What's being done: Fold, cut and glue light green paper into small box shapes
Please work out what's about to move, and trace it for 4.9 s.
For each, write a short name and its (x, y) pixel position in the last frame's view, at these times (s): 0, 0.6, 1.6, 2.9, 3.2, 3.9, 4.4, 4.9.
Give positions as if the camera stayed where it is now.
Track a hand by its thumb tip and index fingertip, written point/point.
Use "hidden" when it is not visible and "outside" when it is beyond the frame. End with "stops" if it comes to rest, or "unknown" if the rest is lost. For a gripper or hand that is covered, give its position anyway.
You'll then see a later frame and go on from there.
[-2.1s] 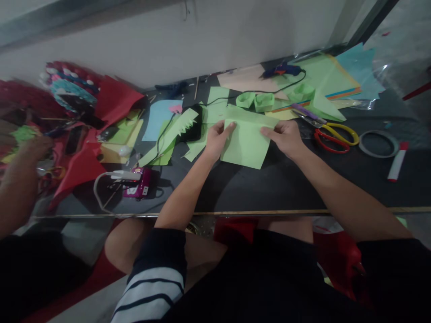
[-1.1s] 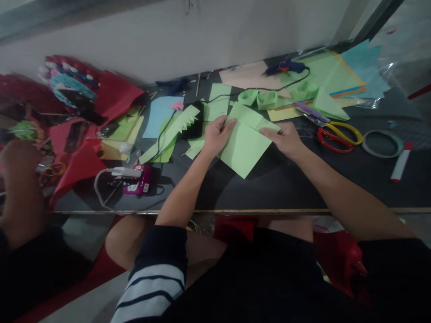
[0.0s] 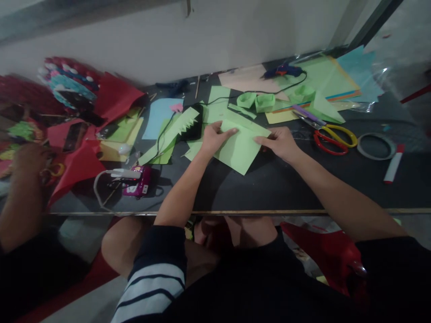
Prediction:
light green creased paper sheet: (242, 142) (241, 144) (226, 135) (222, 163) (220, 163) (243, 134) (251, 119) (228, 106)
scissors with red and yellow handles: (324, 133) (319, 131) (271, 116) hidden (236, 140) (284, 101) (318, 97) (305, 100)
left hand: (239, 127)/(229, 126) (238, 139)/(231, 136) (224, 128)/(220, 123) (224, 126)/(228, 124) (205, 116)/(213, 116) (238, 136)/(232, 135) (257, 148)/(246, 159) (213, 113)/(231, 111)
right hand: (248, 140)/(254, 141) (298, 141)/(303, 130) (258, 130)/(269, 131) unknown

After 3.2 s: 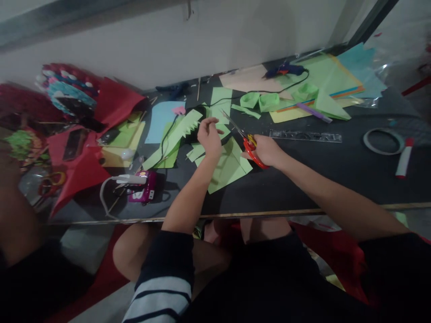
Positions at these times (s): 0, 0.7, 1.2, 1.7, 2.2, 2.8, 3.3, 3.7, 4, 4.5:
light green creased paper sheet: (228, 165) (252, 135) (259, 120) (235, 108) (233, 119) (238, 107) (236, 113) (240, 112) (243, 115) (239, 113)
scissors with red and yellow handles: (246, 142) (298, 100) (332, 94) (319, 98) (317, 95) (316, 93) (319, 93) (325, 89) stops
left hand: (210, 119)/(218, 119) (246, 137)/(239, 137) (268, 148)/(255, 160) (219, 116)/(236, 113) (239, 124)/(235, 125) (241, 122)/(239, 133) (229, 122)/(221, 116) (236, 124)/(235, 125) (241, 127)/(238, 133) (236, 122)/(232, 123)
right hand: (244, 159)/(252, 149) (265, 122)/(281, 119) (285, 109)/(298, 111) (269, 119)/(285, 117) unknown

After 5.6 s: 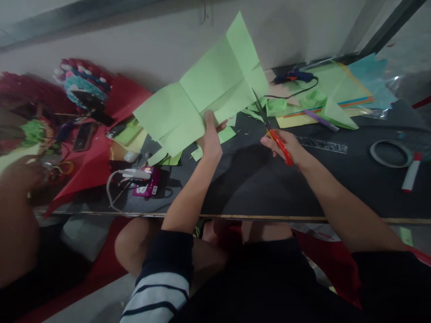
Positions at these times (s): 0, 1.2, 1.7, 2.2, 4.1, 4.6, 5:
light green creased paper sheet: (202, 97) (229, 110) (249, 117) (252, 118) (258, 137) (249, 141) (252, 143)
scissors with red and yellow handles: (271, 131) (307, 143) stops
left hand: (206, 110)/(198, 109) (233, 118)/(226, 119) (241, 123)/(240, 123) (250, 131)/(247, 139) (244, 109)/(242, 110) (244, 111)/(242, 110) (242, 117)/(243, 114)
right hand: (248, 140)/(266, 145) (282, 117)/(293, 99) (326, 99)/(292, 107) (322, 98)/(283, 105) (256, 108)/(270, 104) (260, 105)/(263, 105) (267, 100)/(270, 108)

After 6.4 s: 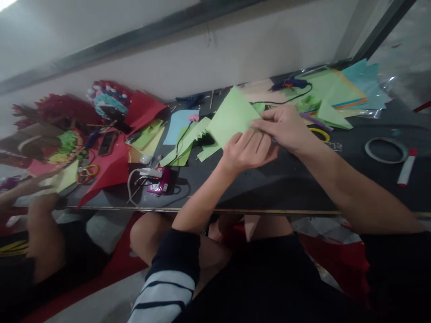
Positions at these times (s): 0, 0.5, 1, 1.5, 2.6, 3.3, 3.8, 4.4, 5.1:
light green creased paper sheet: (234, 118) (260, 143) (258, 141) (249, 134) hidden (249, 126) (261, 145) (264, 135) (261, 138)
left hand: (267, 144)/(261, 140) (251, 118)/(247, 125) (256, 119)/(251, 128) (247, 119)/(243, 127) unknown
right hand: (245, 123)/(264, 133) (259, 118)/(259, 116) (264, 113)/(269, 117) (283, 105)/(287, 107) (277, 106)/(287, 108) (256, 135)/(278, 130) (258, 119)/(264, 120) (271, 110)/(277, 111) (258, 117)/(251, 117)

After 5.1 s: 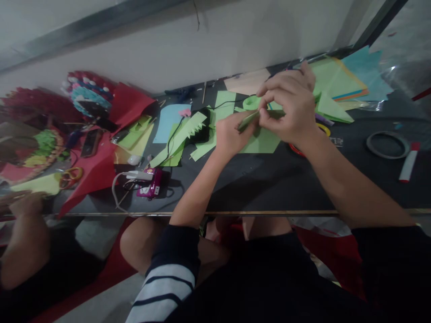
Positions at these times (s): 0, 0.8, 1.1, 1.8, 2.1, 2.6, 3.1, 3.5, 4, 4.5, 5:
light green creased paper sheet: (259, 135) (259, 126) (260, 126) (245, 107) (259, 143) (266, 135) (261, 127) (264, 129) (259, 117) (256, 136) (252, 131)
left hand: (258, 116)/(259, 118) (260, 111)/(264, 111) (257, 115)/(259, 113) (272, 137)/(266, 117) (262, 110)/(259, 111) (260, 107)/(261, 106) (236, 105)/(237, 101) (235, 123)/(240, 93) (244, 131)/(237, 117) (235, 124)/(234, 121) (232, 121)/(234, 126)

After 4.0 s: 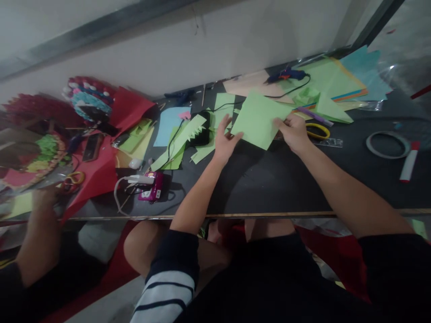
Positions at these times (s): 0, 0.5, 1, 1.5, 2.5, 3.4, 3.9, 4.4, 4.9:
light green creased paper sheet: (259, 119) (256, 138) (252, 133) (268, 129) (256, 149) (258, 133) (251, 130) (250, 118) (249, 119)
left hand: (244, 133)/(236, 119) (235, 126)/(234, 124) (231, 124)/(234, 129) (245, 138)/(256, 127) (248, 171)/(262, 140) (237, 120)/(238, 130) (253, 130)/(255, 126) (222, 111)/(224, 113) (235, 126)/(236, 123)
right hand: (267, 120)/(272, 122) (263, 127)/(272, 130) (262, 125)/(271, 128) (269, 115)/(254, 136) (286, 111)/(252, 122) (266, 120)/(269, 122) (259, 122)/(263, 125) (266, 120)/(269, 108) (265, 121)/(267, 112)

